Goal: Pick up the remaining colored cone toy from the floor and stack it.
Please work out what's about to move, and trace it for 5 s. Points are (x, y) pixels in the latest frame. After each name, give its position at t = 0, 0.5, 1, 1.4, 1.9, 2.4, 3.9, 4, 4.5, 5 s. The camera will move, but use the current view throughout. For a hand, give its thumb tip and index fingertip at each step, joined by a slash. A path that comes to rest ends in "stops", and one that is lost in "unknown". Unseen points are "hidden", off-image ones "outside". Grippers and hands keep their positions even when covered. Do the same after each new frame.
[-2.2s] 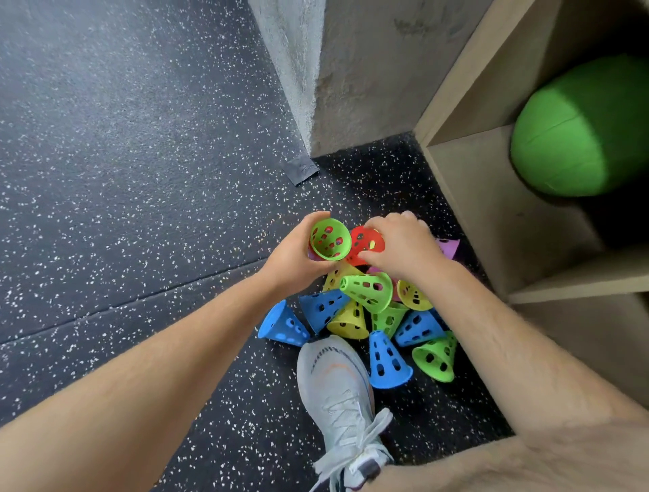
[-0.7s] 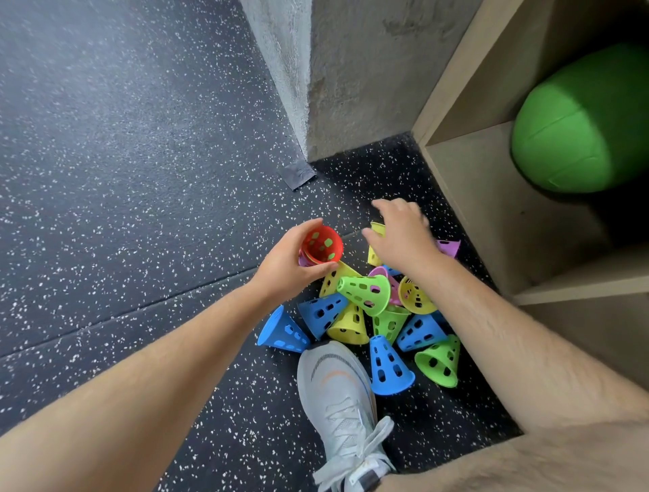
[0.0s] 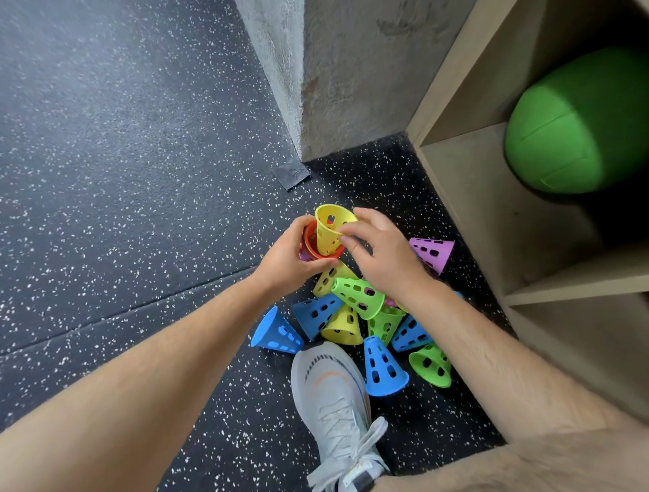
stack of nested cones with pink tip: (314, 244) (320, 243) (322, 243) (315, 243) (317, 240) (351, 233) (237, 288) (219, 306) (208, 331) (261, 312)
yellow cone: (332, 227) (326, 239) (328, 240) (314, 238) hidden hidden hidden hidden hidden hidden
blue cone: hidden hidden (374, 234) (336, 228) (323, 235) (359, 231) hidden hidden hidden hidden
purple-pink cone: (433, 253) (433, 253) (433, 253) (433, 253) (433, 253) (427, 253) (196, 337) (166, 362) (124, 396) hidden
blue cone: (275, 334) (275, 334) (275, 334) (275, 334) (275, 334) (275, 334) (275, 334) (275, 334) (259, 269) (269, 305)
left hand: (339, 264)/(321, 224) (344, 261)/(326, 217) (344, 264)/(327, 219) (340, 262)/(323, 220) (339, 263)/(320, 209) (372, 262)/(358, 206) (268, 304)/(238, 258) (249, 318)/(220, 275) (235, 342)/(204, 303) (284, 329)/(258, 281)
right hand: (346, 239)/(337, 232) (349, 241)/(345, 225) (388, 224)/(385, 228) (352, 236)/(348, 231) (336, 253)/(333, 238) (409, 247)/(452, 237) (288, 282)/(285, 268) (284, 301)/(275, 292) (265, 275)/(267, 275) (278, 331)/(276, 306)

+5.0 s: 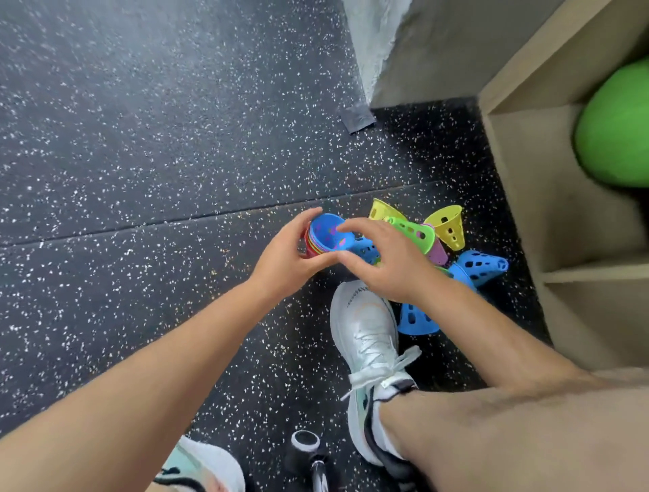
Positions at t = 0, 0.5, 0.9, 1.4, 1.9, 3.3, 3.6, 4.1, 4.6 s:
stack of nested cones with pink tip: (322, 236) (325, 247) (315, 239) (322, 240) (321, 240) (352, 239) (348, 236) (350, 236) (360, 241)
blue cone: (363, 251) (362, 254) (357, 249) (366, 185) (325, 234) hidden hidden hidden hidden
yellow cone: (383, 212) (383, 212) (383, 212) (383, 212) (383, 212) (355, 234) (348, 227) (350, 231) hidden
green cone: (414, 233) (414, 233) (414, 233) (414, 233) (414, 233) (394, 236) (390, 230) (386, 209) (376, 234)
left hand: (345, 254)/(321, 209) (342, 264)/(325, 221) (332, 255)/(310, 220) (338, 258)/(317, 218) (339, 259)/(321, 218) (368, 246)/(356, 211) (361, 238)/(347, 206) (371, 247)/(355, 208) (381, 268)/(361, 208)
right hand: (341, 254)/(340, 232) (354, 266)/(356, 236) (349, 260)/(348, 232) (385, 194)/(384, 201) (341, 228)/(337, 218) (392, 246)/(388, 214) (384, 249)/(401, 211) (372, 216)/(388, 180) (354, 244)/(362, 210)

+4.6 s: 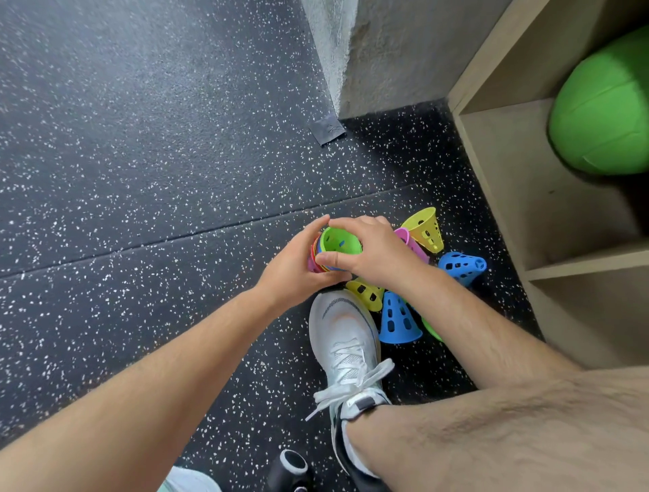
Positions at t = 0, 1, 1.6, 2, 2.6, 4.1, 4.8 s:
stack of nested cones with pink tip: (329, 251) (357, 228) (369, 225) (369, 225) (363, 221) (344, 239) (365, 255)
green cone: (340, 242) (380, 220) hidden hidden hidden hidden hidden
pink cone: (411, 243) (414, 176) (376, 219) (373, 221) (360, 218) hidden hidden
yellow cone: (425, 228) (425, 228) (425, 228) (425, 221) (385, 208) (349, 236) hidden
yellow cone: (366, 294) (366, 294) (366, 294) (366, 294) (366, 294) (404, 203) (370, 249)
left hand: (351, 277)/(329, 218) (374, 251)/(359, 211) (390, 246)/(373, 191) (389, 244)/(377, 197) (395, 244)/(371, 189) (359, 266)/(346, 208) (379, 284)/(366, 227)
right hand: (320, 255)/(329, 220) (423, 191)/(419, 194) (389, 235)/(388, 220) (425, 226)/(430, 215) (388, 231)/(388, 227) (403, 222)/(430, 197) (412, 281)/(419, 278)

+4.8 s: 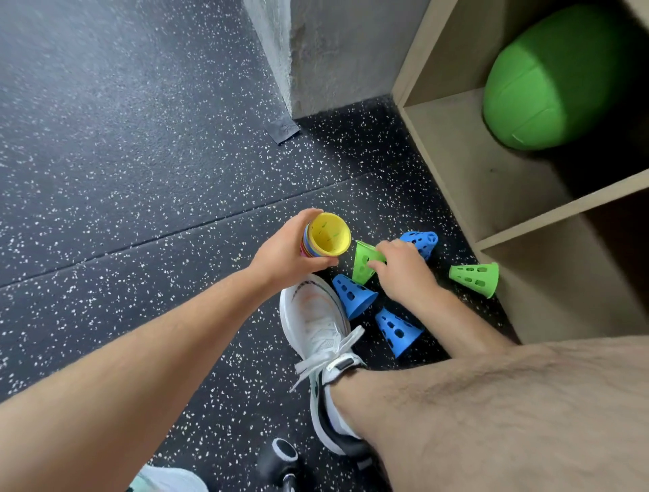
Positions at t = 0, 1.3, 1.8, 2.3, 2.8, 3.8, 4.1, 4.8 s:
stack of nested cones with pink tip: (323, 237) (339, 250) (340, 262) (343, 261) (347, 263) (382, 252) stops
green cone: (365, 261) (346, 248) (345, 261) hidden hidden hidden hidden hidden
blue cone: (354, 296) (371, 266) (367, 255) (351, 260) (356, 262) hidden hidden hidden
blue cone: (398, 332) (398, 332) (398, 332) (383, 357) (415, 277) (397, 249) (402, 259) hidden
blue cone: (419, 243) (419, 243) (419, 243) (419, 243) (419, 243) (412, 264) (437, 234) (389, 249)
green cone: (477, 278) (477, 278) (477, 278) (477, 278) (477, 278) (477, 278) (477, 278) (464, 305)
left hand: (339, 263)/(323, 212) (350, 274)/(337, 227) (355, 283)/(335, 237) (354, 283)/(334, 239) (356, 286)/(341, 240) (392, 274)/(379, 229) (393, 282)/(384, 238) (389, 278)/(375, 235)
right hand: (371, 259)/(379, 256) (386, 274)/(387, 272) (385, 269)/(381, 263) (379, 360)/(374, 354) (423, 267)/(421, 255) (408, 282)/(412, 244) (427, 241)/(458, 231) (431, 315)/(473, 283)

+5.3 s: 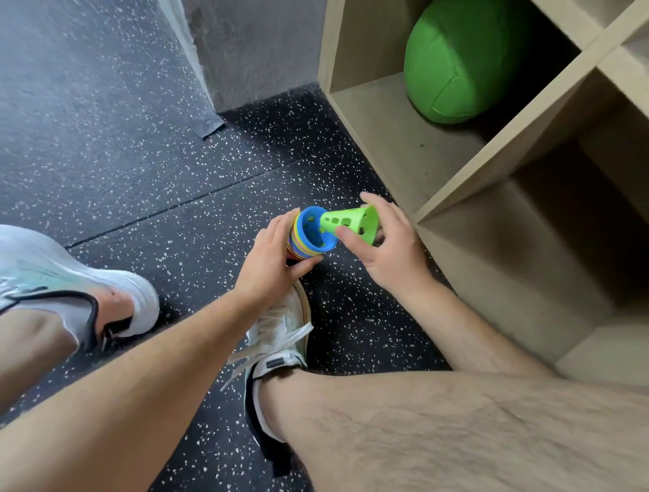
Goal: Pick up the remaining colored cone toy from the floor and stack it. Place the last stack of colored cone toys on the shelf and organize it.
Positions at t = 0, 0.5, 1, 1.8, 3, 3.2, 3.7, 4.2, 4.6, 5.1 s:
green cone: (351, 222) (324, 234) hidden hidden hidden hidden hidden hidden hidden hidden
left hand: (320, 258)/(301, 215) (308, 261)/(300, 233) (276, 32)/outside unknown
right hand: (339, 229)/(361, 198) (301, 249)/(319, 196) unknown

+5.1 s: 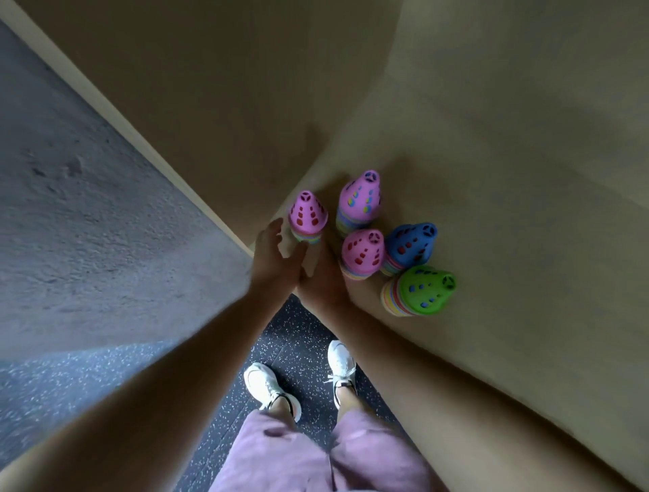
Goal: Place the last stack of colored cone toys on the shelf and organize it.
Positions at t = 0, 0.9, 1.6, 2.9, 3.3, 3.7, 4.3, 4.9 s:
pink-topped cone stack: (362, 254) (343, 269) (299, 164) (299, 212) stops
green-topped cone stack: (419, 291) (419, 291) (419, 291) (419, 293) (378, 302) (353, 159) (300, 142) (297, 142)
left hand: (304, 246)/(285, 225) (361, 294)/(340, 250) (318, 224)/(292, 171) (431, 307)/(428, 268) (389, 316)/(384, 266) (361, 152)/(342, 59) (311, 135)/(291, 92) (431, 257)/(423, 218)
right hand: (294, 264)/(314, 238) (330, 291)/(351, 265) (304, 227)/(313, 196) (379, 308)/(408, 294) (345, 331)/(375, 302) (301, 225)/(345, 182) (279, 209)/(309, 181) (408, 280)/(438, 258)

